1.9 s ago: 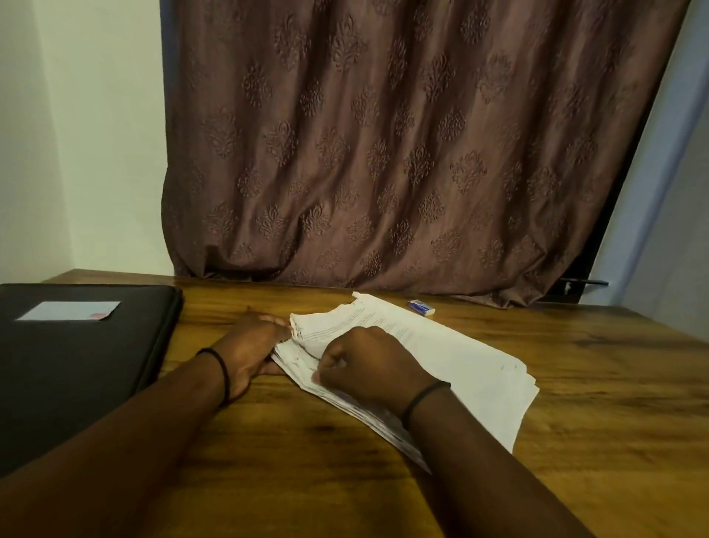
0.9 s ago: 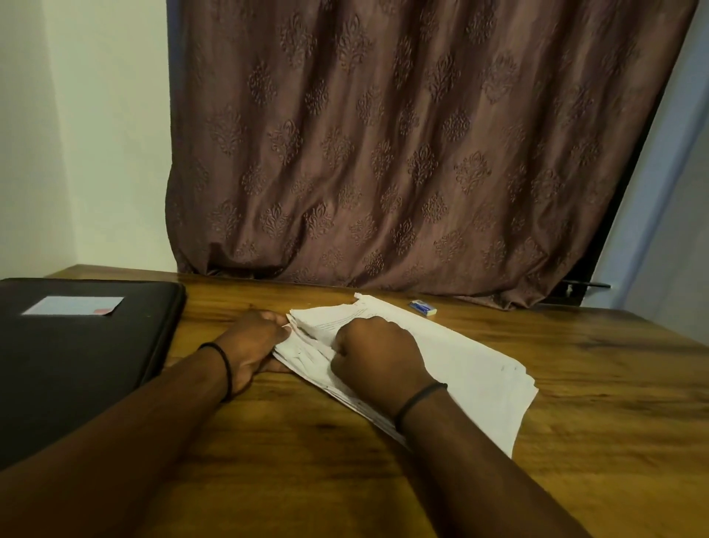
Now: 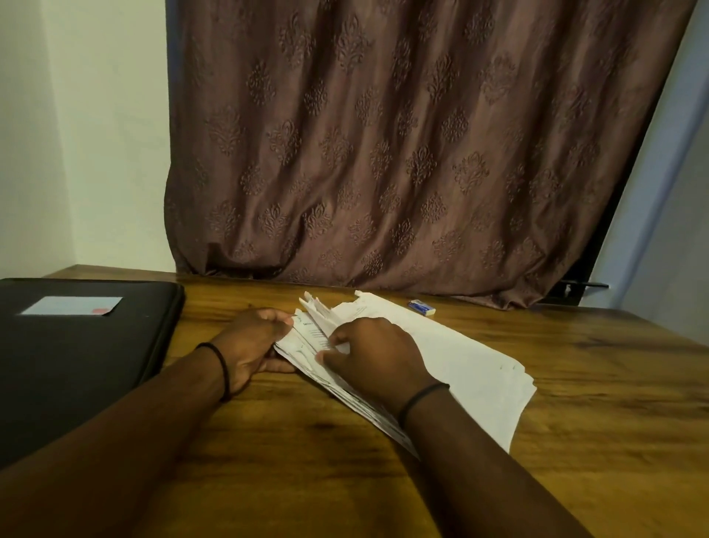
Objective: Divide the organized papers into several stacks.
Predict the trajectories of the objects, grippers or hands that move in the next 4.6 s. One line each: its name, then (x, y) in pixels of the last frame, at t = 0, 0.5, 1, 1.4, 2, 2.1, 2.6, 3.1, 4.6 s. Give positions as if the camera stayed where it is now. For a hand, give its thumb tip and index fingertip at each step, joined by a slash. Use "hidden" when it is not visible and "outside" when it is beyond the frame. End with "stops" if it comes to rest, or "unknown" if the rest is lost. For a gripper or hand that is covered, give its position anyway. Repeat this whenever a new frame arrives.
stack of printed white papers: (438, 362) (440, 363) (448, 364) (451, 365) (449, 361) (449, 362) (443, 362) (440, 365) (429, 331)
stack of printed white papers: (354, 402) (358, 403) (365, 398) (367, 399) (330, 395) stops
single printed sheet: hidden hidden hidden hidden (329, 350) (343, 354) (253, 287) (231, 264) (392, 322)
left hand: (290, 323)/(300, 324) (291, 324)/(303, 320) (300, 324)/(313, 312) (297, 324)/(308, 315) (312, 289)/(317, 337) (325, 296)/(325, 348) (150, 245)/(153, 250) (146, 208)/(147, 205) (268, 327)/(263, 340)
right hand: (315, 346)/(327, 336) (319, 347)/(336, 344) (344, 326)/(349, 333) (348, 322)/(358, 322) (348, 303)/(351, 325) (347, 316)/(344, 331) (342, 343)/(342, 327) (288, 334)/(326, 242) (374, 352)/(391, 335)

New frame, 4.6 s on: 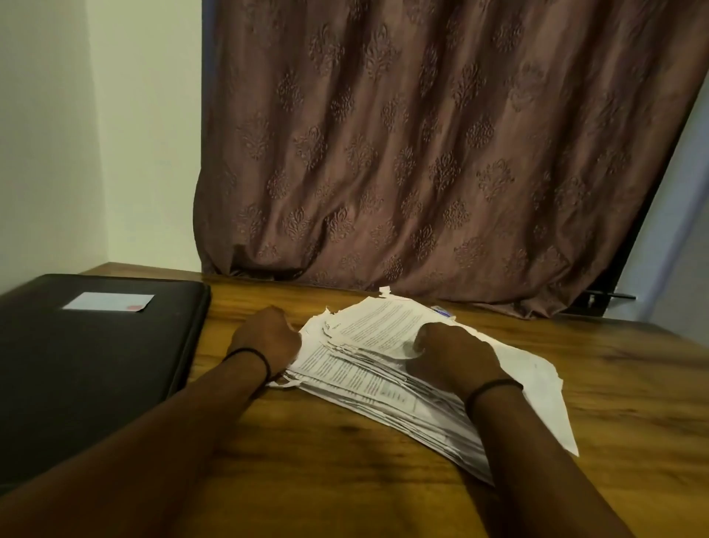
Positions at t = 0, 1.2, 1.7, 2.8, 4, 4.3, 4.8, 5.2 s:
stack of printed white papers: (454, 338) (477, 368) (472, 369) (472, 383) (477, 372) (475, 369) (481, 375) (479, 376)
stack of printed white papers: (377, 397) (377, 397) (377, 397) (377, 397) (377, 397) (377, 397) (377, 397) (378, 415)
single printed sheet: hidden (362, 359) (346, 352) (320, 236) (467, 357) hidden hidden hidden
left hand: (292, 328)/(287, 341) (316, 346)/(316, 345) (330, 343)/(331, 353) (228, 277)/(233, 263) (327, 342)/(314, 341) (301, 325)/(290, 331) (320, 339)/(297, 346) (329, 360)/(319, 356)
right hand: (397, 357)/(414, 341) (396, 323)/(378, 296) (362, 345)/(352, 341) (340, 327)/(343, 290) (380, 345)/(375, 318) (357, 373)/(375, 346) (389, 343)/(391, 332) (388, 347)/(388, 337)

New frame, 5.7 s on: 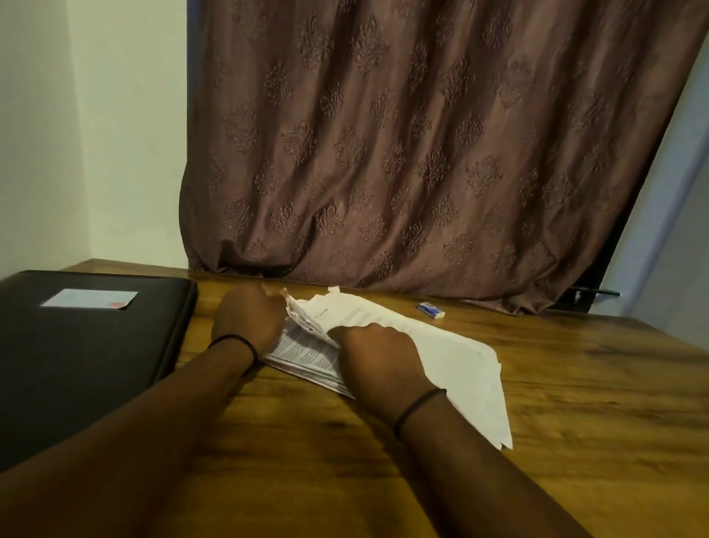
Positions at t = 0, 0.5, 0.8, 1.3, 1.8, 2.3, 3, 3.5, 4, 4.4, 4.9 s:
stack of printed white papers: (432, 357) (434, 355) (429, 353) (433, 360) (442, 366) (440, 365) (439, 365) (451, 363) (436, 363) stops
stack of printed white papers: (321, 375) (331, 388) stops
left hand: (276, 294)/(271, 313) (298, 324)/(309, 316) (301, 299)/(320, 306) (303, 300)/(328, 308) (307, 322)/(321, 320) (308, 325)/(323, 321) (315, 341)/(331, 326) (303, 334)/(312, 317) (310, 296)/(327, 315) (309, 294)/(326, 316) (321, 301)/(328, 318)
right hand: (332, 343)/(326, 330) (317, 339)/(333, 345) (314, 352)/(332, 319) (333, 330)/(336, 331) (364, 305)/(374, 302) (346, 325)/(340, 320) (341, 321)/(342, 325) (384, 310)/(369, 285) (313, 335)/(328, 324) (320, 332)/(320, 333) (341, 335)/(343, 346)

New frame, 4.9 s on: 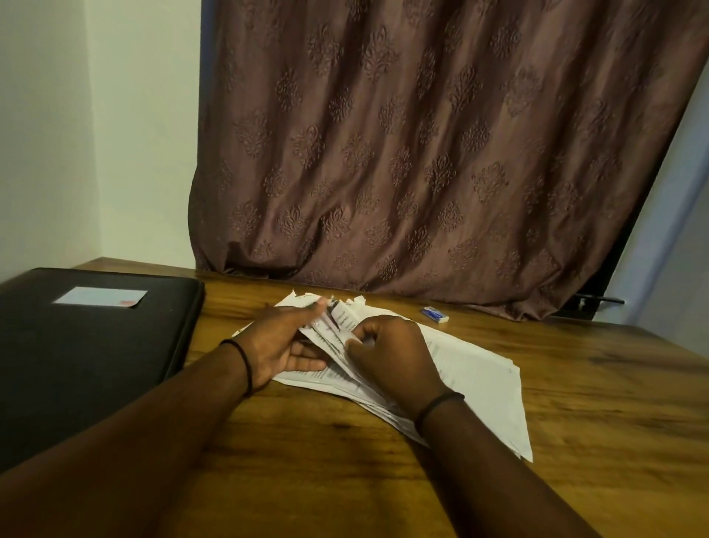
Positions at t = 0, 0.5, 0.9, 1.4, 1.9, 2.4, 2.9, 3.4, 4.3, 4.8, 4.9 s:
stack of printed white papers: (443, 366) (441, 364) (442, 365) (396, 340) (448, 366) (450, 368) (448, 366) (447, 364) (445, 366) (394, 350) (396, 350)
left hand: (328, 303)/(334, 321) (322, 344)/(327, 326) (323, 343)/(328, 327) (323, 341)/(319, 323) (321, 344)/(327, 328) (327, 332)/(324, 325) (306, 312)/(320, 319) (314, 317)/(327, 316) (328, 339)/(320, 319) (323, 340)/(328, 325) (323, 342)/(329, 324)
right hand: (346, 337)/(349, 348) (330, 337)/(334, 339) (336, 340)/(336, 336) (407, 303)/(426, 266) (348, 329)/(352, 330) (366, 324)/(370, 286) (335, 336)/(340, 326) (333, 335)/(340, 337) (343, 332)/(343, 349) (412, 300)/(421, 279) (418, 296)/(433, 261)

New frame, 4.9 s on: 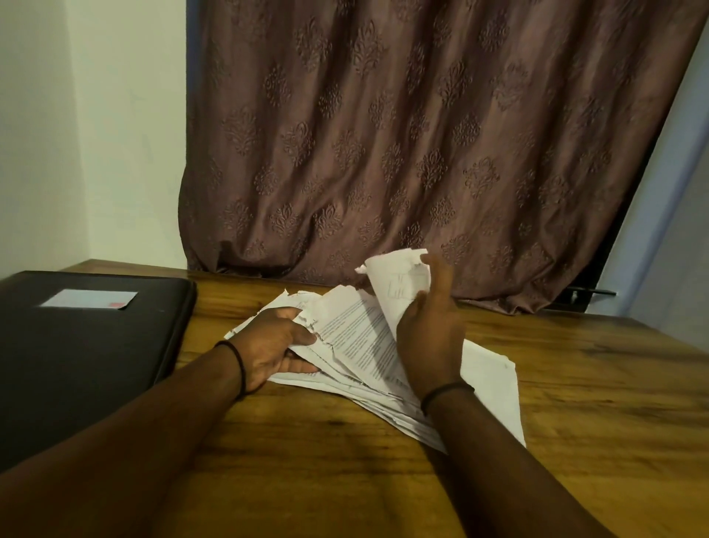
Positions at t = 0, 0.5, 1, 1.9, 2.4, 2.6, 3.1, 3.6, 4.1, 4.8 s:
stack of printed white papers: (390, 346) (439, 359) (449, 364) (440, 360) (443, 360) (441, 361) (446, 363) (385, 298) (369, 324) (380, 335)
stack of printed white papers: (354, 395) (354, 395) (354, 395) (354, 395) (354, 395) (354, 395) (354, 395) (366, 364) (455, 368) (455, 368)
left hand: (317, 339)/(323, 322) (316, 340)/(313, 314) (315, 338)/(322, 319) (305, 307)/(323, 318) (310, 318)/(321, 324) (314, 311)/(324, 324) (311, 337)/(316, 330) (270, 323)/(270, 319) (370, 300)/(380, 289) (340, 283)/(356, 283)
right hand: (410, 292)/(424, 257) (320, 338)/(331, 317) (375, 310)/(378, 292) (333, 333)/(339, 329) (353, 319)/(353, 339) (353, 333)/(357, 295) (361, 327)/(365, 320) (388, 289)/(394, 280) (392, 271)/(349, 292) (361, 287)/(396, 266)

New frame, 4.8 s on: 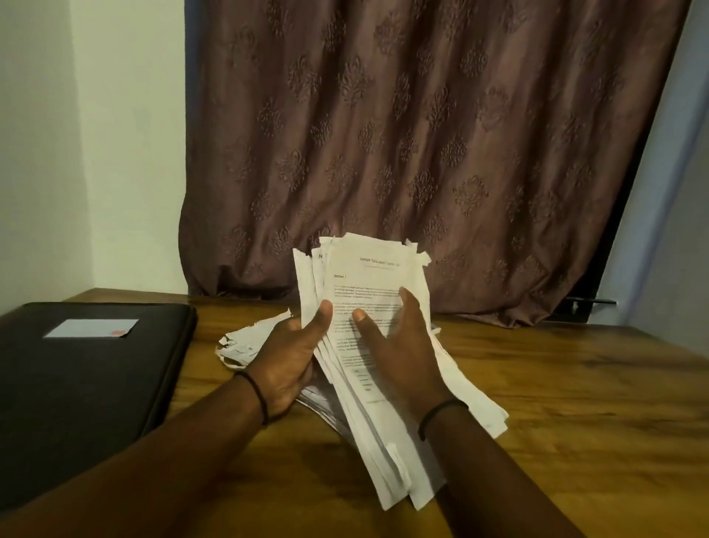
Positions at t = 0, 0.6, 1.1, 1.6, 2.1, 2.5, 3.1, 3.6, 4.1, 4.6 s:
stack of printed white papers: (373, 355) (360, 366) (366, 367) (356, 368) (353, 316) (277, 281) (266, 259) (268, 277) (201, 280) (90, 400)
left hand: (332, 305)/(349, 304) (345, 322)/(357, 307) (333, 325)/(348, 311) (348, 297)/(371, 306) (280, 236)/(303, 240) (168, 131)/(204, 149) (194, 149)/(198, 156) (204, 244)/(211, 233) (127, 271)/(136, 276) outside
right hand: (353, 308)/(388, 285) (338, 315)/(365, 283) (384, 310)/(367, 314) (360, 305)/(347, 293) (400, 270)/(440, 251) (361, 219)/(363, 215) (332, 202)/(348, 189) (313, 277)/(324, 266) (242, 286)/(264, 289) (213, 348)/(215, 358)

